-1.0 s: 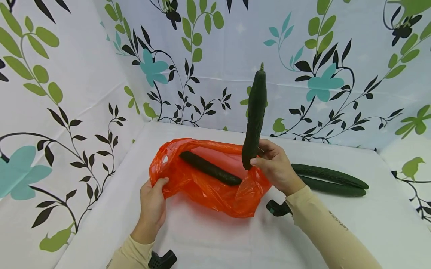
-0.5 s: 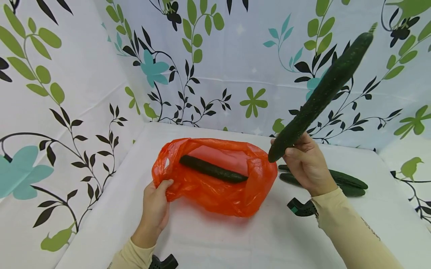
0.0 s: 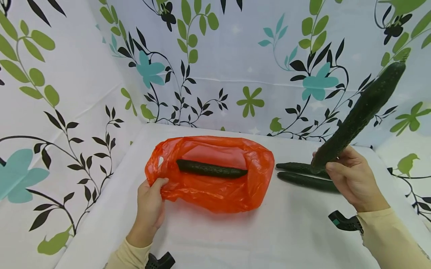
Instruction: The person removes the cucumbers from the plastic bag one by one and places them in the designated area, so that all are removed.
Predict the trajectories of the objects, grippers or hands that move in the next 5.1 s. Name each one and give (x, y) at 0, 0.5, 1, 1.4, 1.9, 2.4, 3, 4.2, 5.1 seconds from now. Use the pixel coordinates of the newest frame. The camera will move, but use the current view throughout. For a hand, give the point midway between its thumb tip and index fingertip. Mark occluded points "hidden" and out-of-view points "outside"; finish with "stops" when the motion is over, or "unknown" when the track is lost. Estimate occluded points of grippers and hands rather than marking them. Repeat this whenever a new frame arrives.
slender dark green cucumber: (358, 119) (349, 144) (322, 168) (318, 187) (321, 196) stops
right hand: (320, 153) (337, 168) (334, 183) (332, 195) (335, 201) (337, 201) (336, 200) (324, 189) (269, 161)

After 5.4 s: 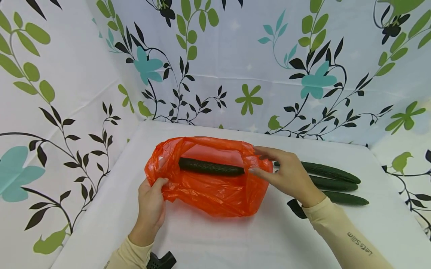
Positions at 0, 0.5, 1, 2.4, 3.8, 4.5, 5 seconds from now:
left hand: (162, 171) (162, 172) (163, 172) (164, 172) (165, 172) (155, 164) (148, 163)
right hand: (249, 159) (216, 158) (196, 162) (198, 161) (203, 166) stops

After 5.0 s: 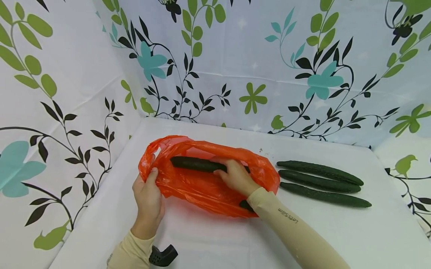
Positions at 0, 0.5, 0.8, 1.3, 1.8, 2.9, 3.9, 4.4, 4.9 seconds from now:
red plastic bag: (208, 179) (205, 182) (206, 184) (208, 183) (208, 182) (202, 181) (197, 180) (199, 179) (201, 179)
thick dark green cucumber: (207, 166) (203, 173) (201, 177) (194, 180) (186, 183) (265, 153) (323, 181) (328, 200) (330, 209)
left hand: (151, 161) (146, 159) (146, 159) (150, 160) (151, 160) (139, 162) (135, 160) (137, 161) (140, 162)
right hand: (207, 166) (210, 172) (208, 175) (202, 179) (197, 181) (271, 157) (334, 185) (331, 201) (328, 210)

